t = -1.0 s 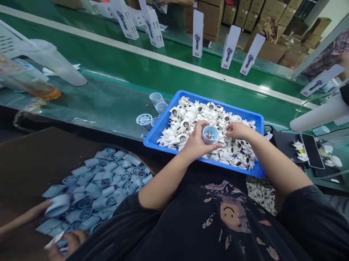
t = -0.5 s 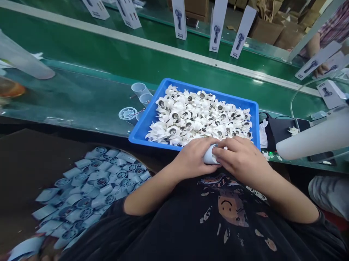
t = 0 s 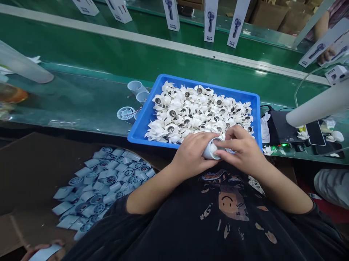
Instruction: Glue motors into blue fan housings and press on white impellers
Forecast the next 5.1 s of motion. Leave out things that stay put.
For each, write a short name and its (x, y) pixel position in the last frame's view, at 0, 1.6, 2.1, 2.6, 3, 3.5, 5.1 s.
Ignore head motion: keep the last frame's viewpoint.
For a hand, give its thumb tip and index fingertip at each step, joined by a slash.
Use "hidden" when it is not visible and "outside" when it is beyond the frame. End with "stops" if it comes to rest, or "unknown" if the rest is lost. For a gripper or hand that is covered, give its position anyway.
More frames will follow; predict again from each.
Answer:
white glue dispenser tube: (321, 106) hidden hidden (325, 139) outside (335, 126) (321, 112)
light blue fan housing: (213, 149) (218, 84) stops
light blue fan housing: (126, 114) (125, 110) (116, 120) (163, 144) (239, 162) (245, 166) (183, 122)
left hand: (218, 152)/(218, 137) (135, 114)/(130, 108) (131, 127)/(128, 115) (163, 158)/(173, 121) (246, 173)/(252, 151) (264, 175)/(254, 161) (199, 128)/(183, 113)

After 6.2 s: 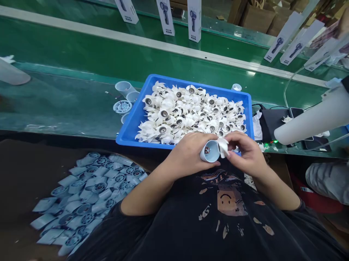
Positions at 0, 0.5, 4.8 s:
light blue fan housing: (210, 151) (225, 156) (277, 94)
light blue fan housing: (122, 107) (122, 107) (54, 100)
white impeller: (222, 146) (216, 156) hidden
left hand: (219, 162)/(217, 141) (225, 161)/(220, 153) (68, 104)/(53, 97)
right hand: (224, 151)/(222, 142) (216, 157)/(211, 156) (312, 126)/(338, 100)

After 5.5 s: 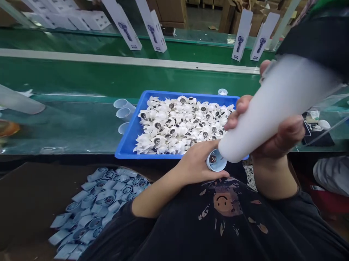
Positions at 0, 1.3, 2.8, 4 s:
light blue fan housing: (216, 160) (177, 133) (187, 135) (198, 157)
left hand: (230, 174)/(226, 148) (192, 136)/(181, 126) (197, 141)/(190, 130) (203, 156)/(205, 146)
right hand: (289, 119)/(252, 103) (251, 141)/(263, 120) (231, 142)/(233, 138) (198, 155)/(197, 154)

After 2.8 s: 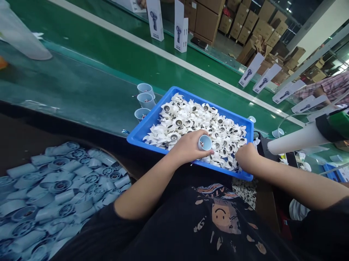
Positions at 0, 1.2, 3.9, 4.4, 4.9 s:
white glue dispenser tube: (297, 140) (297, 140) (298, 152) (326, 161) (329, 165)
light blue fan housing: (204, 143) (217, 168) hidden hidden hidden
light blue fan housing: hidden hidden (202, 157) (237, 178) (243, 182)
left hand: (213, 151)/(208, 139) (221, 168)/(227, 159) (204, 181)/(204, 143) (247, 192)/(244, 171) (259, 198)/(244, 180)
right hand: (235, 160)/(238, 157) (217, 166)/(216, 164) (301, 151)/(305, 135) outside/(292, 143) outside/(310, 150)

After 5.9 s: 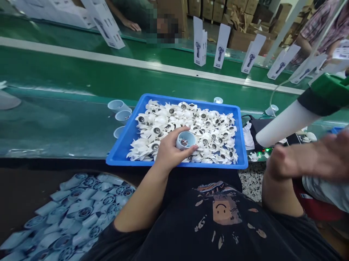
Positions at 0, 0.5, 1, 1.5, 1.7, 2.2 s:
light blue fan housing: (186, 141) (192, 144) (183, 144) (203, 169) (206, 174) (209, 167)
white impeller: hidden hidden (219, 144) (218, 162) (214, 171) (212, 166)
left hand: (196, 145)/(189, 130) (201, 151)/(197, 135) (196, 152)/(186, 131) (210, 180)/(212, 155) (214, 181)/(219, 161) (216, 175)/(218, 155)
right hand: (271, 148)/(322, 126) (232, 139)/(228, 135) (221, 148)/(219, 142) (217, 169)/(215, 159) (215, 173)/(211, 169) (229, 172)/(222, 175)

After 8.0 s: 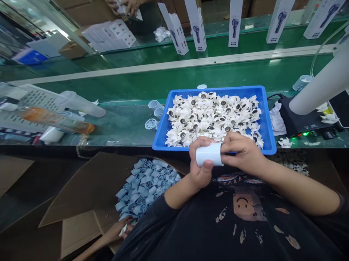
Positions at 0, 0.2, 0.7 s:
light blue fan housing: (209, 155) (214, 154) (216, 153)
left hand: (210, 163)/(209, 146) (212, 160)/(219, 147) (219, 159)/(218, 143)
right hand: (214, 155)/(217, 157) (222, 161)/(220, 161) (221, 152)/(221, 156)

